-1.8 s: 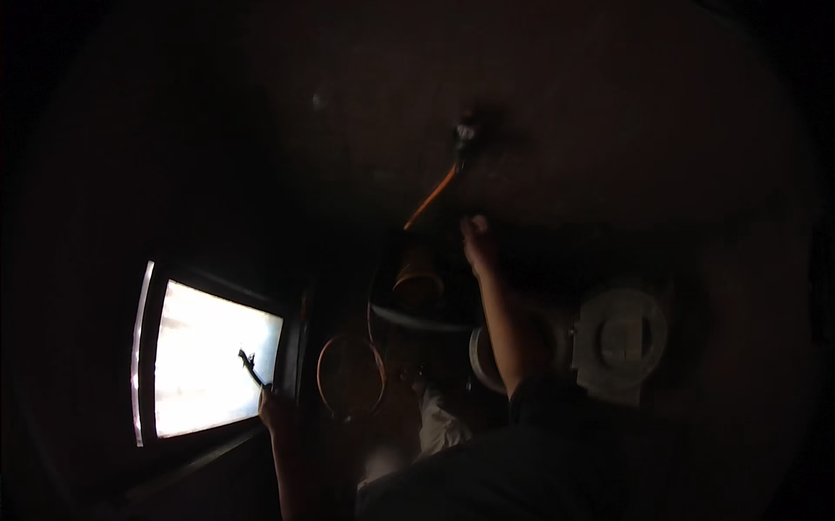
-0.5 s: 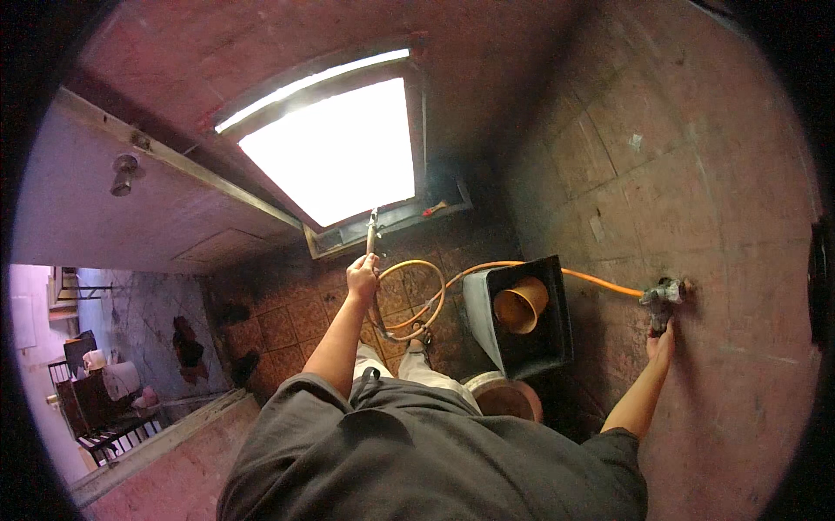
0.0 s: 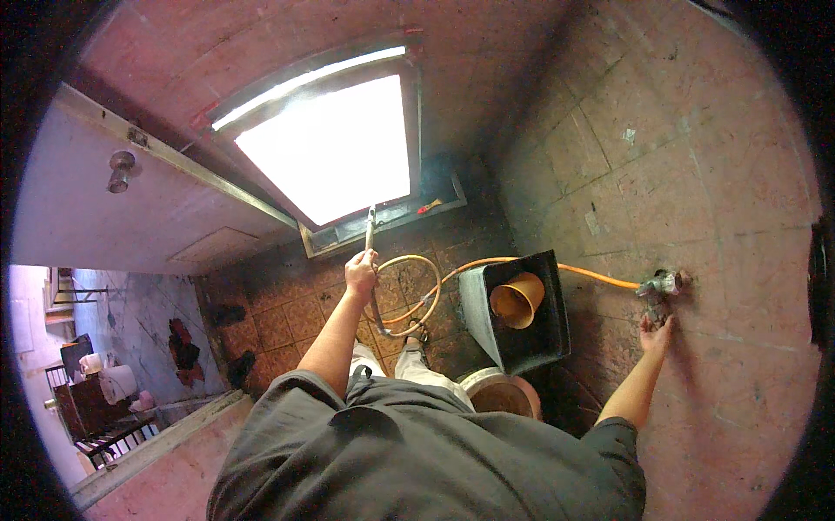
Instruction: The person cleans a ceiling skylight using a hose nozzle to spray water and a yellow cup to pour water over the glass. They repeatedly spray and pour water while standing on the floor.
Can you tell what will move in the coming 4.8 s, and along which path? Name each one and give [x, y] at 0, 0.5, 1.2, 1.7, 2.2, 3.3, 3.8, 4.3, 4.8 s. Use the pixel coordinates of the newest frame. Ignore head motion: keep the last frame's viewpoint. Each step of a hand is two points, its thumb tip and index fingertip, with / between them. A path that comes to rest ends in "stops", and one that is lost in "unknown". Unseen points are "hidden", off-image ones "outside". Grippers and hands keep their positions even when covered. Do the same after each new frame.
metal spray wand with orange hose: [369, 245] [361, 234] [351, 215] [357, 221] [382, 186] [344, 163] [350, 166] [346, 175] [340, 175]
left hand: [371, 251]/[377, 255] [362, 240]/[368, 244] [351, 222]/[357, 226] [359, 227]/[366, 229] [389, 228]/[398, 226] [280, 133]/[286, 112] stops
right hand: [671, 315]/[660, 312] [649, 317]/[642, 318] [667, 319]/[659, 317] [652, 316]/[651, 323] [377, 192]/[389, 183] [344, 168]/[355, 159] [341, 173]/[347, 167] [337, 182]/[345, 178] [337, 185]/[342, 182]

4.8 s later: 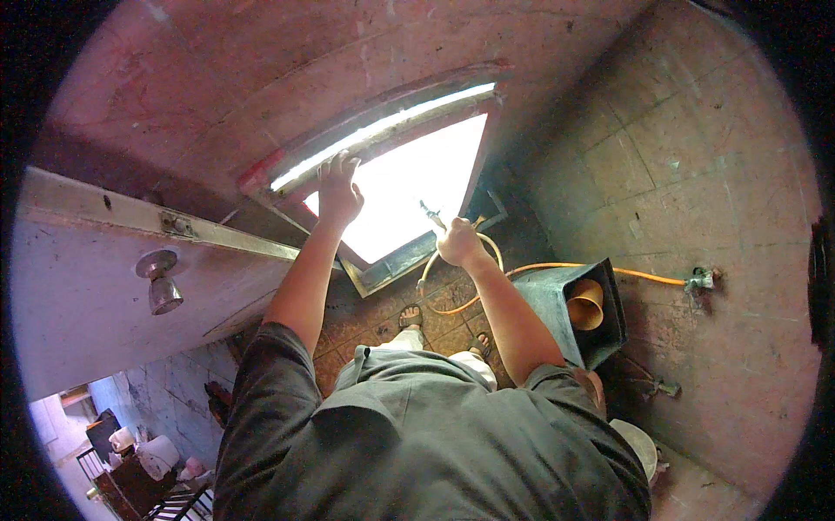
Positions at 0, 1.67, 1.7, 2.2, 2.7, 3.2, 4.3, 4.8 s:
metal spray wand with orange hose: [440, 225] [485, 221] [491, 218] [516, 176] [516, 164] [510, 160] [492, 169] [424, 208]
left hand: [351, 182]/[356, 157] [351, 183]/[356, 160] [350, 185]/[356, 162] [353, 181]/[360, 157] [347, 182]/[354, 159] [350, 181]/[355, 158] [344, 191]/[348, 162] [316, 252]/[307, 232]
right hand: [441, 238]/[442, 233] [482, 231]/[483, 230] [488, 225]/[490, 226] [513, 181]/[516, 185] [515, 171]/[518, 173] [508, 165]/[510, 166] [487, 172]/[488, 172] [426, 222]/[428, 215]

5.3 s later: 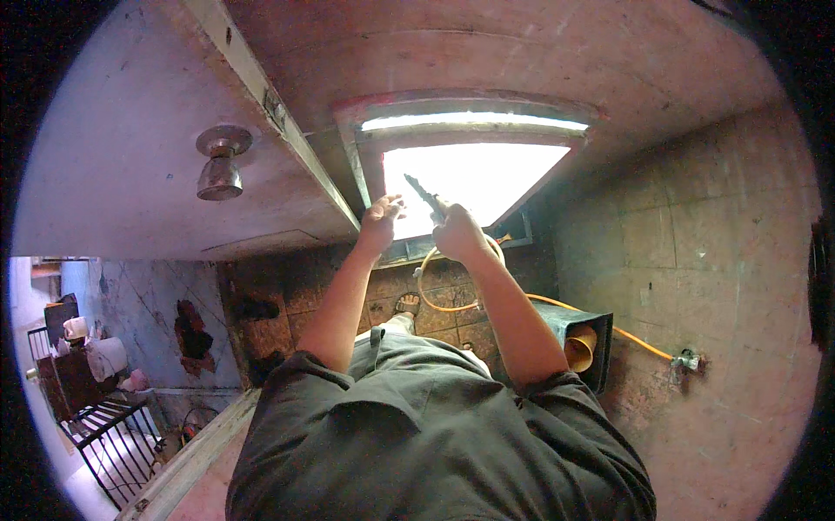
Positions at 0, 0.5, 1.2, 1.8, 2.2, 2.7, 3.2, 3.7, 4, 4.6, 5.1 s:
metal spray wand with orange hose: [436, 206] [433, 206] [432, 208] [442, 175] [431, 216] [436, 228] [440, 237] [437, 255] [444, 265] [468, 313] [464, 304]
left hand: [400, 204]/[402, 195] [404, 200]/[407, 195] [401, 202]/[403, 195] [401, 200]/[404, 195] [411, 202]/[416, 201] [416, 220]/[426, 217] [426, 228]/[436, 224] [426, 246]/[432, 248] [436, 257]/[441, 262] [461, 304]/[466, 308] [464, 301]/[481, 312]
right hand: [439, 226]/[435, 205] [434, 224]/[432, 210] [432, 227]/[433, 214] [444, 189]/[440, 175] [432, 229]/[437, 233] [435, 241]/[437, 243] [441, 248]/[447, 237] [433, 266]/[432, 262] [443, 278]/[444, 274] [468, 328]/[469, 320] [457, 308]/[463, 308]

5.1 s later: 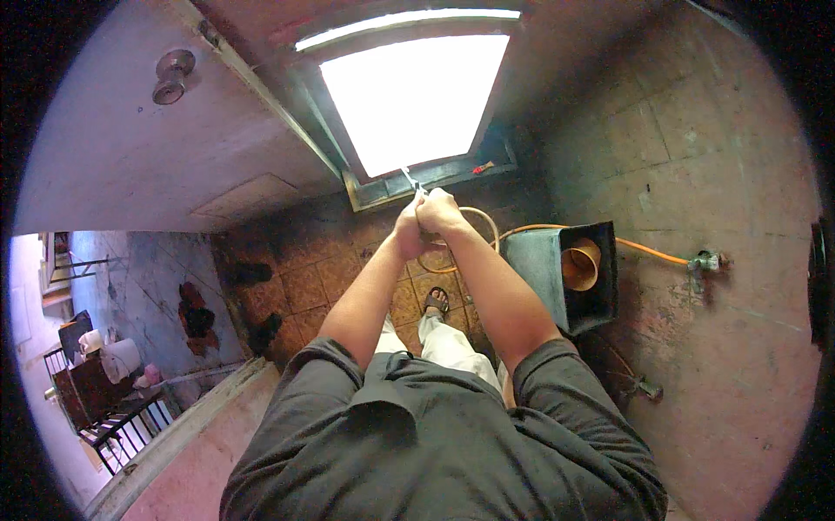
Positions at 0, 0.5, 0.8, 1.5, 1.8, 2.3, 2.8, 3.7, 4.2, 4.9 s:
metal spray wand with orange hose: [424, 199] [396, 203] [395, 205] [432, 212] [451, 224] [451, 228] [481, 223] [496, 218] [479, 158] [431, 207]
left hand: [422, 194]/[444, 205] [390, 207]/[416, 215] [398, 213]/[412, 216] [433, 220]/[446, 230] [451, 235]/[461, 245] [455, 239]/[466, 249] [479, 235]/[487, 250] [491, 225]/[500, 249] [475, 167]/[499, 189] [431, 213]/[449, 224]
right hand: [416, 204]/[427, 206] [392, 212]/[406, 205] [398, 211]/[407, 211] [427, 219]/[436, 218] [443, 232]/[457, 231] [447, 236]/[455, 238] [470, 232]/[483, 232] [489, 225]/[500, 226] [466, 172]/[487, 172] [427, 218]/[434, 217]

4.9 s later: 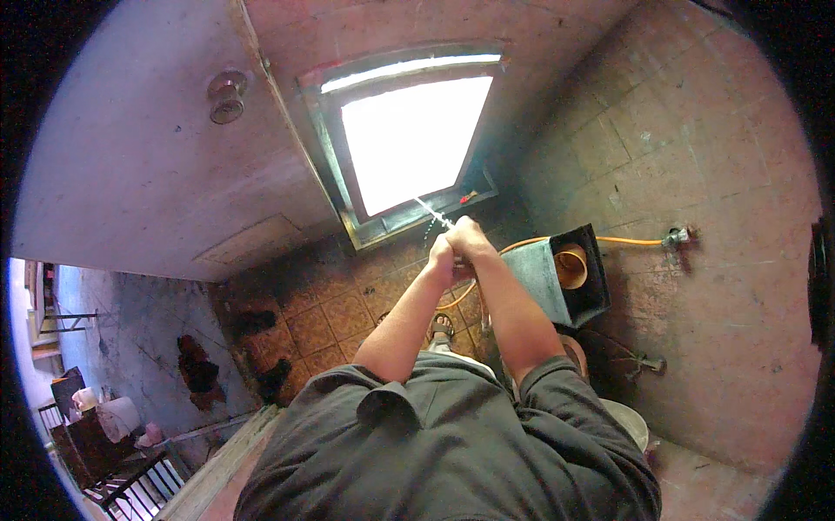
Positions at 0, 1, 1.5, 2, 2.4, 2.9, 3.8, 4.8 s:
metal spray wand with orange hose: [450, 227] [491, 226] [490, 224] [468, 236] [428, 246] [436, 248] [427, 248] [408, 233]
left hand: [453, 231]/[467, 240] [491, 233]/[503, 244] [487, 232]/[500, 247] [474, 241]/[487, 249] [425, 251]/[449, 256] [435, 260]/[455, 266] [427, 255]/[448, 259] [407, 241]/[428, 244]
right hand: [448, 236]/[452, 236] [486, 234]/[494, 233] [484, 233]/[492, 233] [464, 244]/[471, 244] [425, 253]/[433, 252] [431, 258]/[439, 255] [423, 257]/[432, 254] [409, 244]/[417, 241]

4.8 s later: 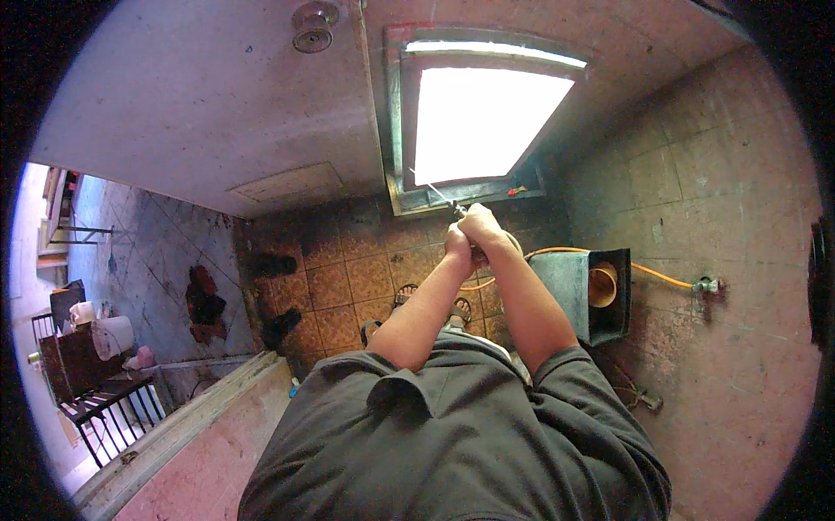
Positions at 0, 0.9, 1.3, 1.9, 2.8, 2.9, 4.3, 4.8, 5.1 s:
metal spray wand with orange hose: [462, 212] [467, 190] [474, 185] [483, 169] [505, 158] [505, 160] [512, 144] [550, 151] [509, 154]
left hand: [459, 220]/[479, 228] [461, 199]/[482, 201] [469, 193]/[492, 196] [473, 183]/[494, 184] [503, 172]/[519, 177] [503, 173]/[520, 179] [501, 157]/[517, 166] [527, 162]/[555, 188] [496, 154]/[520, 191]
right hand: [460, 223]/[468, 222] [468, 203]/[471, 199] [474, 201]/[479, 196] [483, 184]/[489, 176] [504, 170]/[510, 163] [505, 172]/[510, 164] [510, 157]/[511, 148] [545, 152]/[545, 147] [493, 114]/[489, 124]

